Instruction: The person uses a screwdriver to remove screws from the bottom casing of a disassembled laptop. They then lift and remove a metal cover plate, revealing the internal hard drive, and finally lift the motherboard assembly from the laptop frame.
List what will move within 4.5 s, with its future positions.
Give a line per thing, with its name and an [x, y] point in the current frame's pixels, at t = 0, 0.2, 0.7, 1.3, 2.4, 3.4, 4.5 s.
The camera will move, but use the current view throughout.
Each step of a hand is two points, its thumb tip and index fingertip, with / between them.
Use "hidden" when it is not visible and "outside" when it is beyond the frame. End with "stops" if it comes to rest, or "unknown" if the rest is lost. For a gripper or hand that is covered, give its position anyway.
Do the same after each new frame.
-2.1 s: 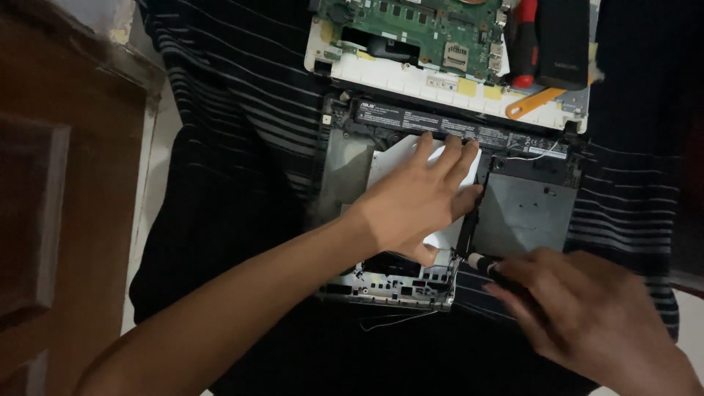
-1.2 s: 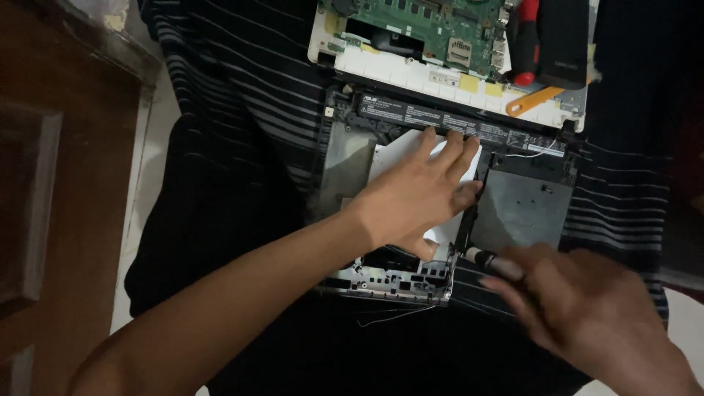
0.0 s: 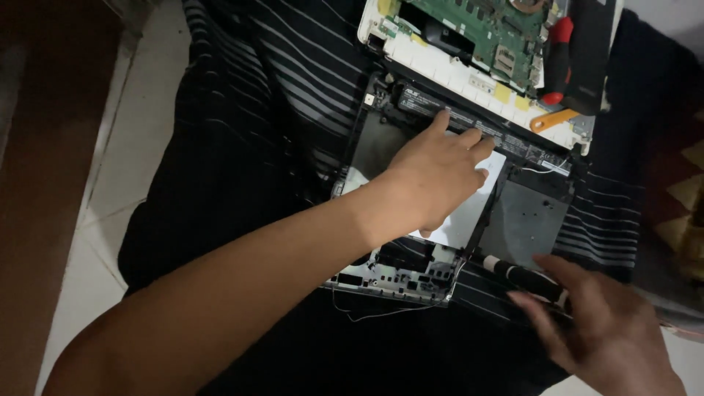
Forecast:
right hand: [527, 302]/[539, 260] [531, 301]/[539, 260] [517, 296]/[530, 264] [514, 288]/[544, 261] [520, 293]/[533, 265] [517, 286]/[526, 265] [515, 291]/[526, 274]

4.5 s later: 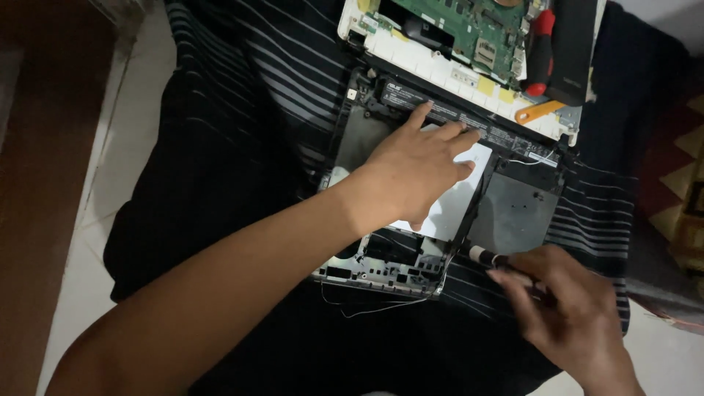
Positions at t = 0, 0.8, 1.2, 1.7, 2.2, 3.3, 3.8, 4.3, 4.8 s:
black and white screwdriver: [513, 272] [510, 272] [510, 272] [523, 274] [628, 291] [644, 271] [667, 280] [664, 283] [647, 278]
tiny dark screw: hidden hidden hidden hidden hidden hidden hidden [613, 233] [592, 237]
left hand: [414, 229]/[470, 168] [413, 229]/[471, 166] [411, 229]/[470, 168] [413, 225]/[473, 168] [428, 221]/[478, 165] [517, 211]/[539, 181] [625, 256]/[634, 236] [607, 249]/[609, 233] [581, 235]/[587, 229]
right hand: [495, 283]/[505, 265] [495, 287]/[504, 268] [490, 281]/[504, 266] [499, 278]/[517, 268] [607, 288]/[646, 284] [618, 270]/[657, 272] [656, 281]/outside [654, 287]/[699, 293] [626, 278]/[681, 287]

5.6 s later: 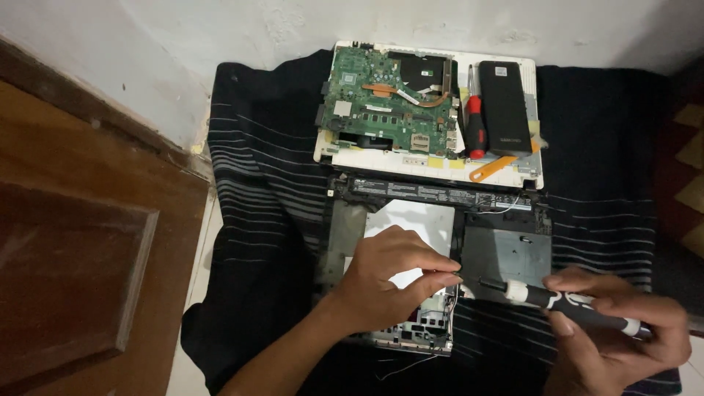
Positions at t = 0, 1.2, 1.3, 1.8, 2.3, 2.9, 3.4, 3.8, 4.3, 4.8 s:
black and white screwdriver: [568, 305] [608, 272] [604, 272] [616, 273] [629, 283] [659, 302] [646, 305] [639, 308] [622, 302] [620, 292]
tiny dark screw: [460, 275] hidden hidden [512, 251] [545, 262] [546, 268] [548, 273] [546, 277] [541, 272] [536, 267]
left hand: [457, 280]/[455, 270] [499, 250]/[494, 253] [503, 249]/[495, 253] [510, 255]/[508, 244] [541, 265]/[537, 260] [551, 270]/[539, 264] [547, 275]/[531, 268] [544, 277]/[528, 272] [530, 254]/[506, 273] [528, 252]/[521, 258]
right hand: [551, 310]/[604, 307] [594, 273]/[614, 266] [590, 274]/[609, 265] [601, 272]/[625, 265] [614, 285]/[646, 280] [650, 302]/[694, 302] [631, 304]/[668, 303] [617, 302]/[660, 305] [602, 297]/[635, 298] [606, 287]/[635, 286]

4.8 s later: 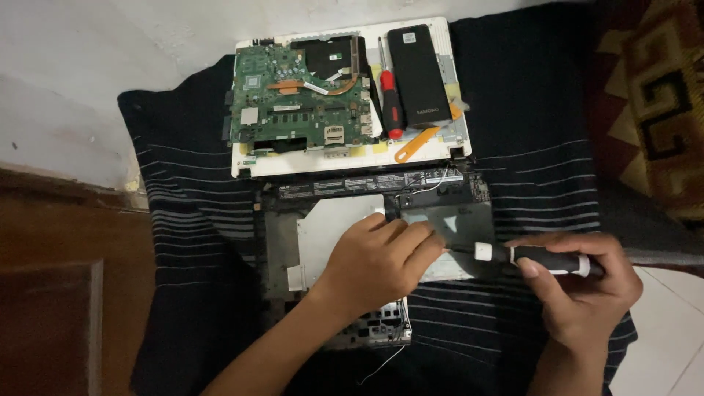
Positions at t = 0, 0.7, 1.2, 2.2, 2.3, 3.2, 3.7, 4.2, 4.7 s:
black and white screwdriver: [532, 257] [539, 263] [520, 260] [304, 219] [303, 217] [285, 222] [278, 224] [262, 229] [260, 232]
left hand: [437, 235]/[431, 242] [443, 246]/[422, 257] [389, 258]/[388, 217] [322, 249]/[310, 224] [323, 250]/[311, 223] [321, 252]/[308, 229] [315, 254]/[300, 236] [308, 255]/[298, 237] [313, 254]/[299, 235]
right hand: [518, 255]/[547, 248] [526, 258]/[556, 250] [507, 255]/[538, 250] [302, 233]/[298, 212] [305, 232]/[297, 210] [285, 239]/[280, 211] [281, 240]/[274, 212] [268, 243]/[251, 216] [266, 248]/[252, 224]

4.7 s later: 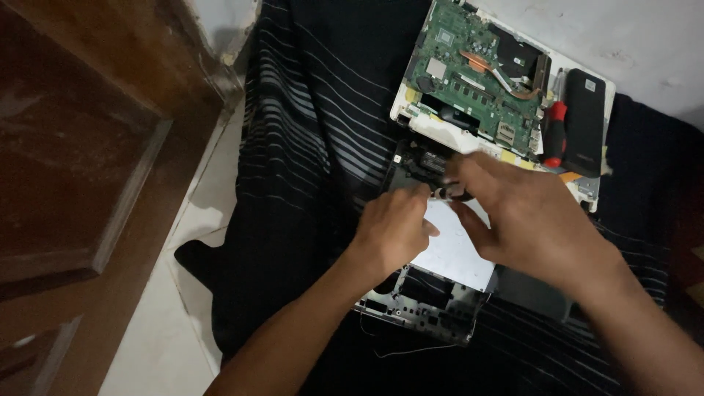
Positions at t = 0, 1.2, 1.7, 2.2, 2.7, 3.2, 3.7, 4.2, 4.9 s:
left hand: [432, 230]/[423, 206] [439, 232]/[420, 194] [441, 231]/[420, 185] [440, 232]/[421, 193] [440, 231]/[420, 189] [441, 231]/[422, 196] [440, 230]/[420, 185] [440, 232]/[421, 181] [440, 231]/[423, 199]
right hand: [450, 209]/[454, 180] [449, 203]/[454, 180] [447, 203]/[463, 178] [446, 202]/[465, 182] [460, 212]/[465, 187] [443, 194]/[469, 178] [452, 200]/[461, 180] [448, 200]/[467, 177] [449, 198]/[454, 176]

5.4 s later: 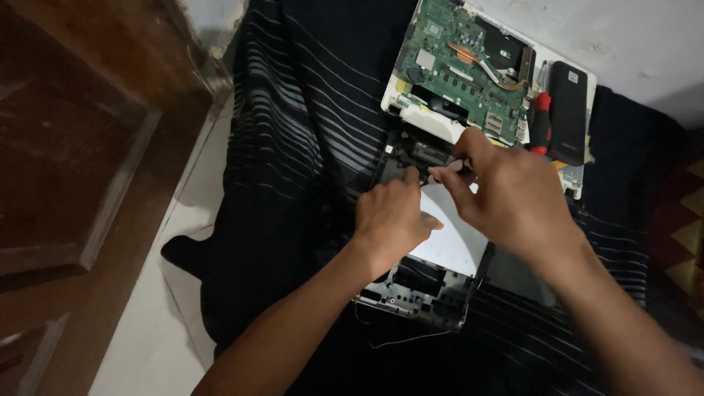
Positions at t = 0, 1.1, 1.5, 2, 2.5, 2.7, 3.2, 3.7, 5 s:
black and white screwdriver: [454, 169] [447, 166] [442, 167] [441, 173] [446, 172] [447, 172] [447, 175] [449, 173] [600, 264]
right hand: [438, 177]/[459, 161] [437, 180]/[443, 159] [428, 171]/[444, 163] [431, 183]/[437, 164] [434, 182]/[452, 171] [435, 180]/[453, 170] [429, 175]/[460, 173] [442, 179]/[458, 171] [604, 258]/[571, 253]

